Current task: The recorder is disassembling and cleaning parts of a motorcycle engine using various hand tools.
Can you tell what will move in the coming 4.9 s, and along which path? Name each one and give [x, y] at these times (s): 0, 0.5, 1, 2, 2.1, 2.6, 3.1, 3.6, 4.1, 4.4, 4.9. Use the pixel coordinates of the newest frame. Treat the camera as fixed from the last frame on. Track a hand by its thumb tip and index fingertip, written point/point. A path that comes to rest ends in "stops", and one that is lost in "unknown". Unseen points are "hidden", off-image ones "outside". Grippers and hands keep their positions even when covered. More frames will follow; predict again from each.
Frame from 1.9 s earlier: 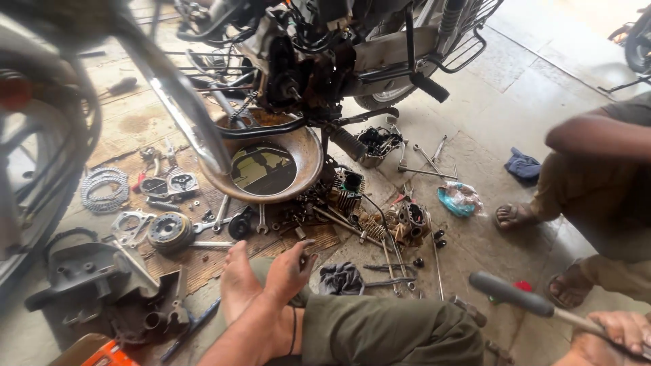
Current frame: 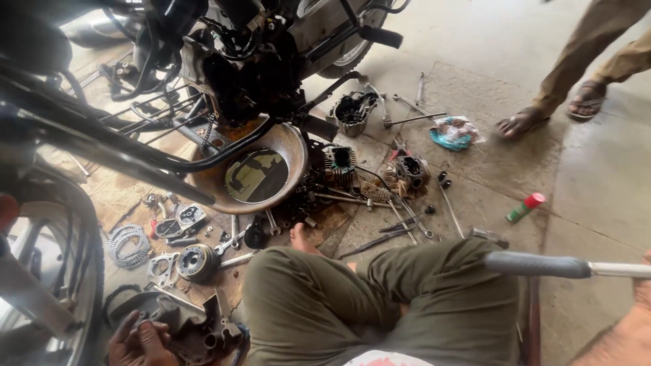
ratchet wrench with grey grip and socket extension: hidden [514, 230] [454, 227] [320, 145] [313, 142] [315, 151] [307, 142] [306, 140] [310, 150] [301, 158] [304, 171]
left hand: [143, 325]/[135, 320] [199, 285]/[188, 281] [221, 297]/[215, 291] [256, 314]/[250, 300] [258, 314]/[251, 302] [269, 287]/[261, 269] [293, 182]/[260, 155] [286, 179]/[269, 163] [179, 306]/[180, 273] [278, 218]/[274, 203] [284, 230]/[272, 219]

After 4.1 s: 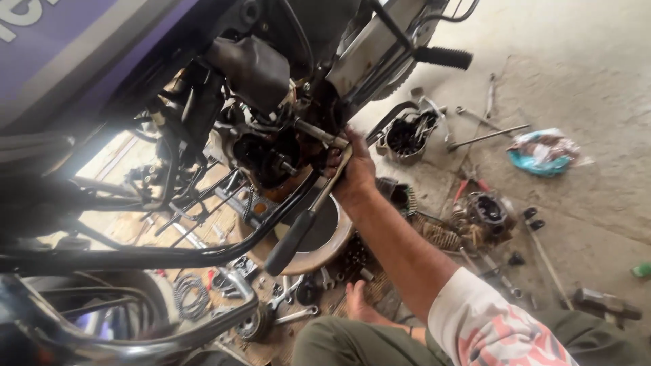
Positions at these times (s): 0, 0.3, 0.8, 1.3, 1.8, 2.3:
ratchet wrench with grey grip and socket extension: [329, 187] [318, 202] [323, 220] [321, 223] [314, 223] [339, 216]
left hand: outside/[203, 335] [298, 279]/[293, 253] [308, 290]/[293, 274] [298, 295]/[293, 277] [295, 299]/[281, 268] [322, 270]/[315, 258]
right hand: [350, 127]/[344, 138] [336, 132]/[325, 141] [335, 163]/[330, 156] [336, 169]/[333, 164] [336, 159]/[333, 153] [353, 158]/[343, 162]

